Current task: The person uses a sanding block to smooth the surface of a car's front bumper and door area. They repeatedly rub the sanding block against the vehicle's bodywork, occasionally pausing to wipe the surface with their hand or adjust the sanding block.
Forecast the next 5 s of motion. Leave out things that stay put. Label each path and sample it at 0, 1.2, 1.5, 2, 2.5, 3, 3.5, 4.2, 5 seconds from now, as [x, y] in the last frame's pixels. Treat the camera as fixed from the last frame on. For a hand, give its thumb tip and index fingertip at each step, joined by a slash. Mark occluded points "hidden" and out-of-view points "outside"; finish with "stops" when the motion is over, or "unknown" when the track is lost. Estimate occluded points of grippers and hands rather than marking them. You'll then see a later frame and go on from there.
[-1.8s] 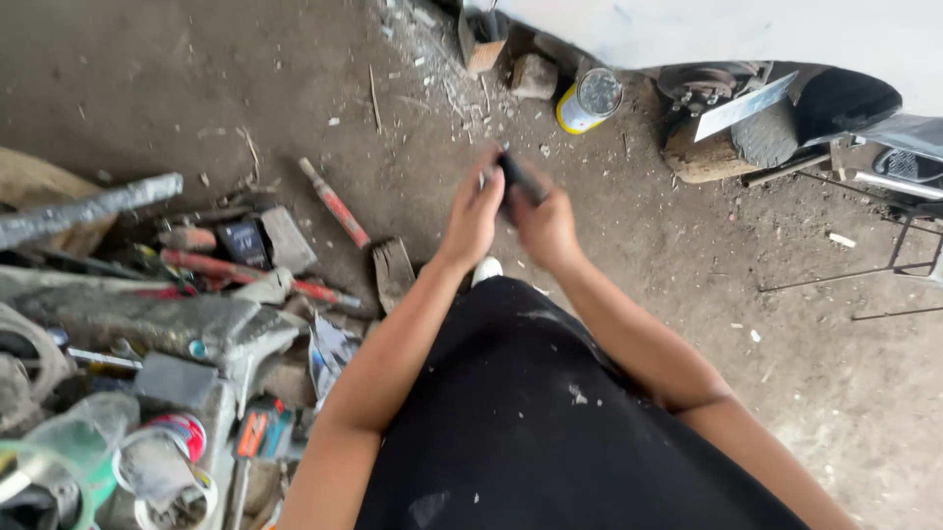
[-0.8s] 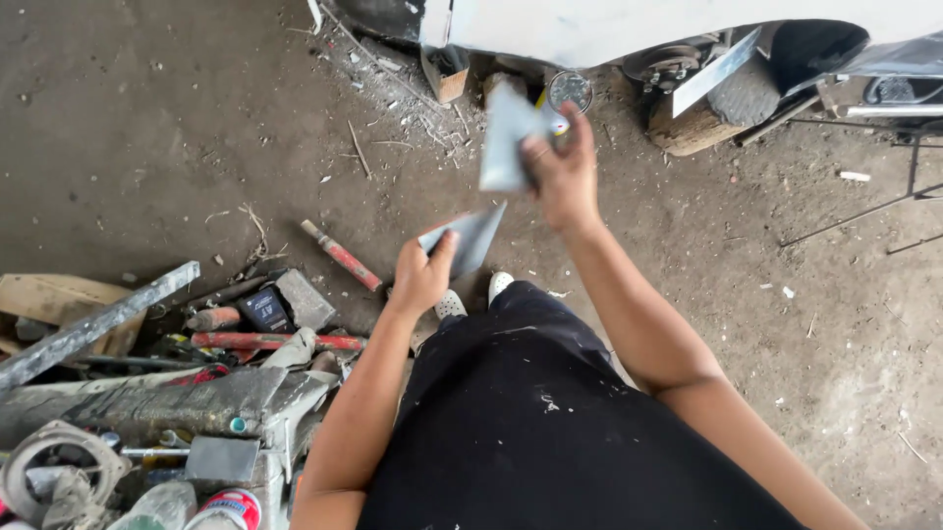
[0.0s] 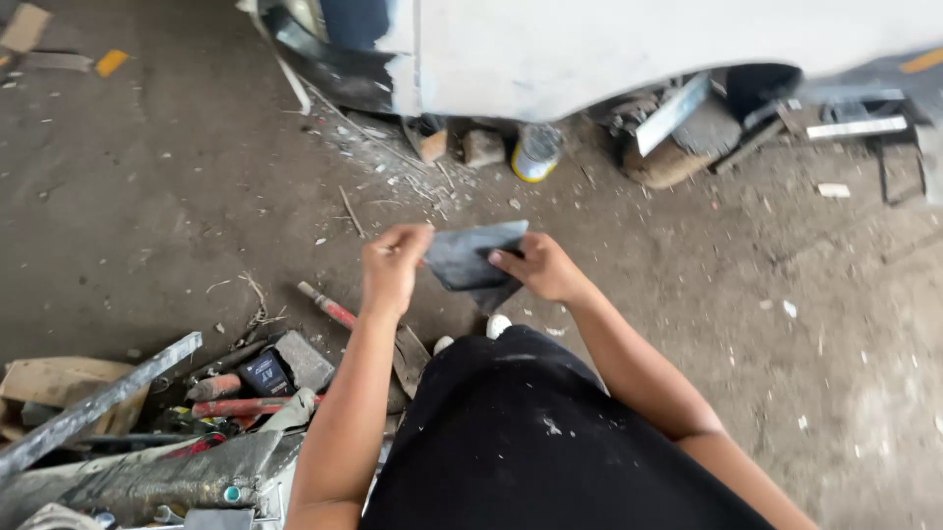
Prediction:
large dark gray metal scraper blade: [474, 255] [592, 204] [693, 256] [756, 319] [796, 316] [826, 275] [781, 286] [715, 321] [708, 137]
small light gray metal scraper blade: [494, 297] [569, 237] [666, 299] [744, 273] hidden hidden hidden [656, 314] [698, 173]
left hand: [426, 237]/[433, 235] [670, 345]/[648, 284] [644, 288]/[613, 227] [771, 282]/[718, 225] [776, 291]/[750, 254] [778, 274]/[764, 250] [767, 247]/[755, 231] [661, 298]/[621, 279] [703, 170]/[681, 152]
right hand: [495, 263]/[499, 267] [607, 216]/[598, 229] [717, 282]/[707, 288] [798, 315]/[765, 306] [802, 333]/[797, 310] [818, 294]/[803, 293] [780, 293]/[772, 291] [715, 328]/[708, 286] [714, 148]/[710, 136]

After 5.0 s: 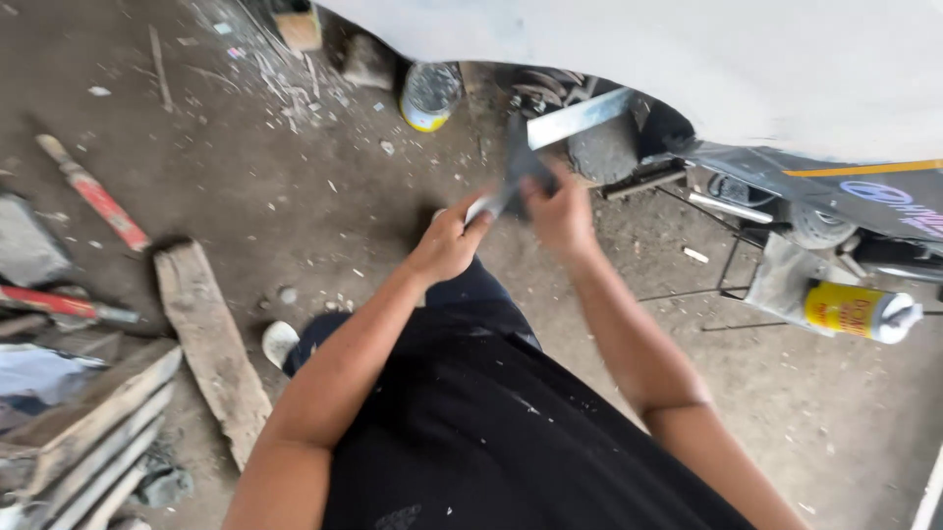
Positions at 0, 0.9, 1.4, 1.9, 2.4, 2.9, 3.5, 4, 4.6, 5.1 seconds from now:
large dark gray metal scraper blade: [526, 166] [685, 33] [683, 35] [701, 27] [672, 30] [570, 80] [434, 22] [413, 31] [415, 46] [409, 34]
small light gray metal scraper blade: [483, 209] [714, 125] [704, 124] [714, 114] [700, 111] [565, 128] [509, 74] [503, 58] [497, 74] [501, 76]
left hand: [484, 208]/[481, 171] [716, 73]/[676, 35] [703, 71]/[672, 35] [711, 62]/[679, 28] [696, 61]/[664, 29] [528, 102]/[536, 77] [480, 33]/[442, 25] [480, 24]/[434, 30] [473, 43]/[439, 42] [473, 41]/[439, 37]
right hand: [525, 183]/[531, 165] [703, 43]/[689, 20] [707, 45]/[690, 29] [712, 33]/[702, 17] [692, 42]/[680, 26] [568, 74]/[571, 61] [451, 32]/[439, 1] [426, 30]/[390, 5] [426, 43]/[398, 23] [416, 35]/[390, 14]

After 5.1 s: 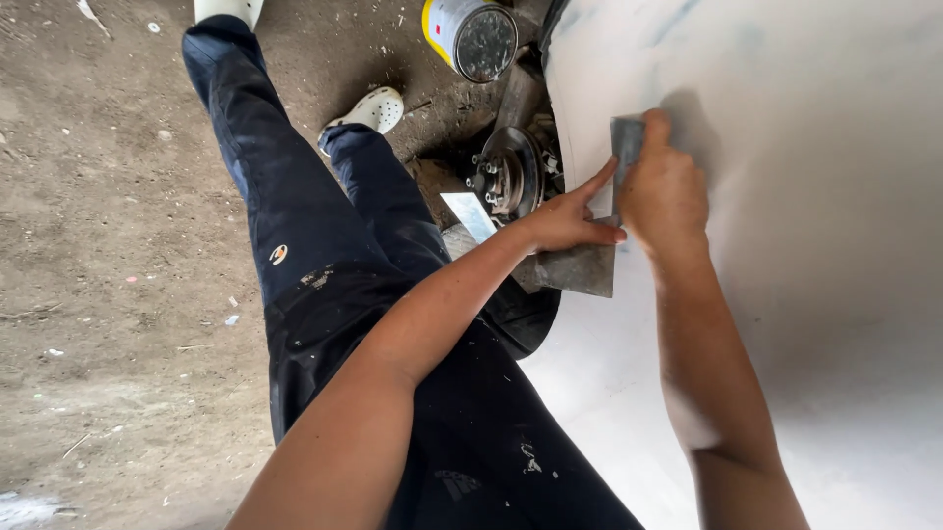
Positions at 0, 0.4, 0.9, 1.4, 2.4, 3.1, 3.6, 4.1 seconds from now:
large dark gray metal scraper blade: [628, 147] [544, 221] [544, 217] [536, 127] [550, 217] [464, 360] outside hidden
small light gray metal scraper blade: [578, 266] [470, 200] [412, 198] [377, 198] [378, 214] [327, 311] [231, 496] hidden
left hand: [623, 242]/[605, 158] [484, 158]/[474, 171] [411, 146]/[401, 161] [371, 145]/[364, 171] [381, 161]/[369, 173] [449, 342]/[426, 309] outside/[133, 245] unknown
right hand: [629, 161]/[653, 115] [549, 227]/[576, 175] [552, 231]/[543, 222] [547, 152]/[537, 139] [556, 230]/[549, 213] [464, 383]/[461, 336] outside/[270, 492] unknown

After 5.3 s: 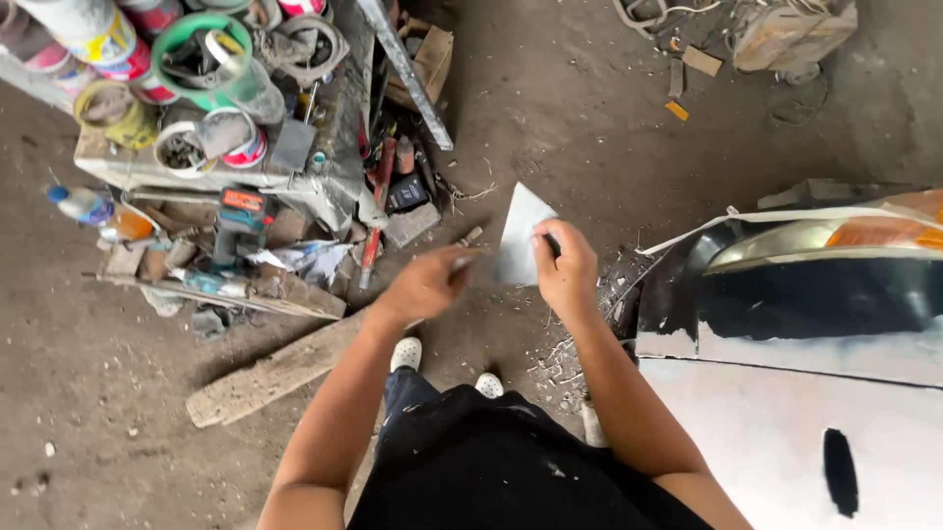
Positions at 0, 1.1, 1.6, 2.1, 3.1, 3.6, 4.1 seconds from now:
large dark gray metal scraper blade: [522, 236] [520, 331] [529, 407] [623, 433] [874, 502] outside outside
small light gray metal scraper blade: [469, 265] hidden [591, 421] [630, 403] [713, 366] [852, 334] outside
left hand: [463, 266]/[473, 245] [488, 283]/[491, 283] [559, 425]/[570, 410] outside [802, 361]/[774, 382] outside outside
right hand: [528, 246]/[529, 234] [526, 327]/[528, 319] [583, 453]/[584, 431] [596, 522]/[592, 514] [868, 524]/outside outside outside

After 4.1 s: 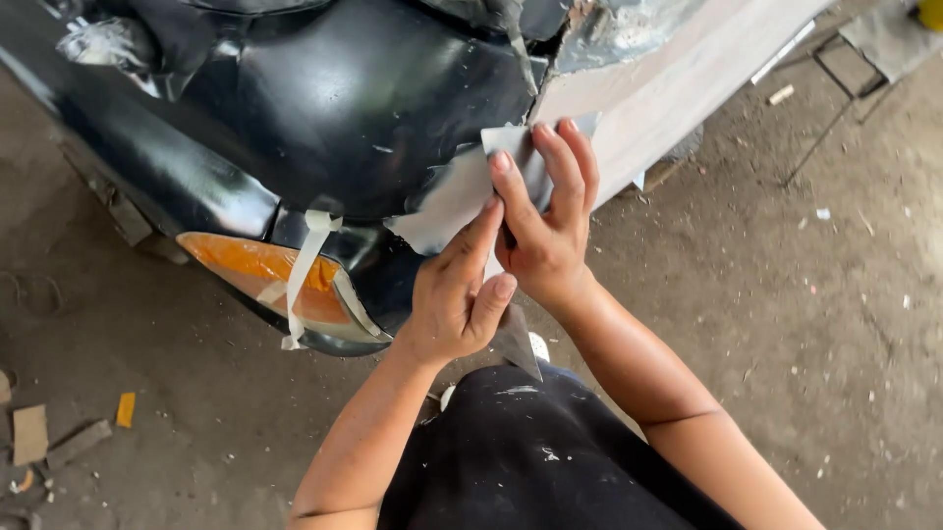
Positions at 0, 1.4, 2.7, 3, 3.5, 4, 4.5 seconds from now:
large dark gray metal scraper blade: [533, 159] [531, 158] [533, 147] [539, 140] [545, 117] [675, 153] [653, 272]
small light gray metal scraper blade: [516, 339] [504, 331] [514, 337] [523, 331] [528, 318] [539, 356] [573, 287]
left hand: [509, 280]/[495, 206] [487, 263]/[491, 193] [494, 250]/[495, 180] [501, 245]/[502, 175] [505, 250]/[501, 178] [555, 292]/[562, 227] [636, 188]/[593, 107]
right hand: [496, 184]/[496, 156] [486, 186]/[500, 151] [492, 171]/[505, 135] [499, 169]/[511, 123] [498, 168]/[514, 116] [655, 194]/[697, 117] [648, 288]/[659, 245]

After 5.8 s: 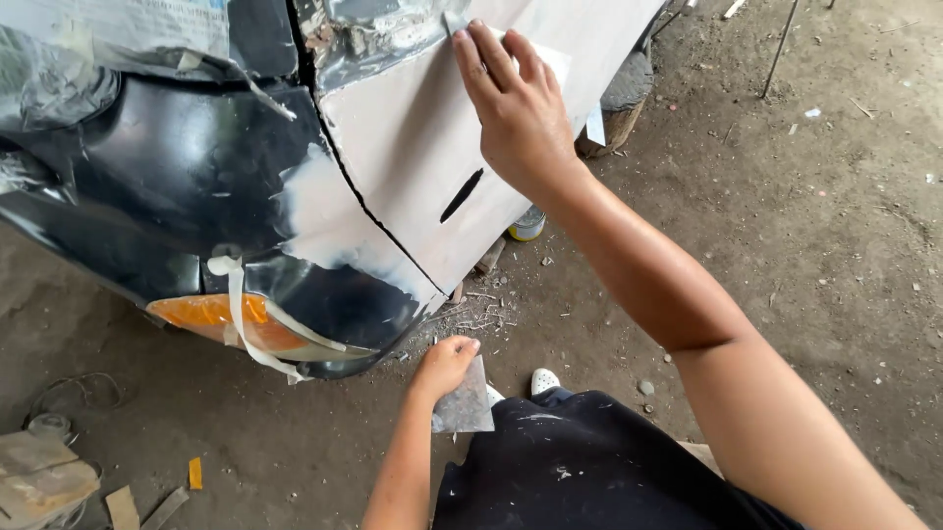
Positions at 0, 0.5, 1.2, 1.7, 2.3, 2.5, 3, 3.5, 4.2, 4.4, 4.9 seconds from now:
large dark gray metal scraper blade: [530, 62] [564, 27] [538, 229] [645, 10] outside outside outside outside outside outside outside
small light gray metal scraper blade: [464, 397] [463, 401] [494, 313] [600, 113] outside outside outside outside outside outside outside
left hand: [477, 344]/[472, 343] [460, 346]/[459, 356] [488, 230]/[488, 242] [580, 16]/[577, 8] outside outside outside outside outside outside outside
right hand: [503, 98]/[462, 34] [518, 53]/outside [544, 267]/[536, 251] [636, 45]/[626, 39] outside outside outside outside outside outside outside

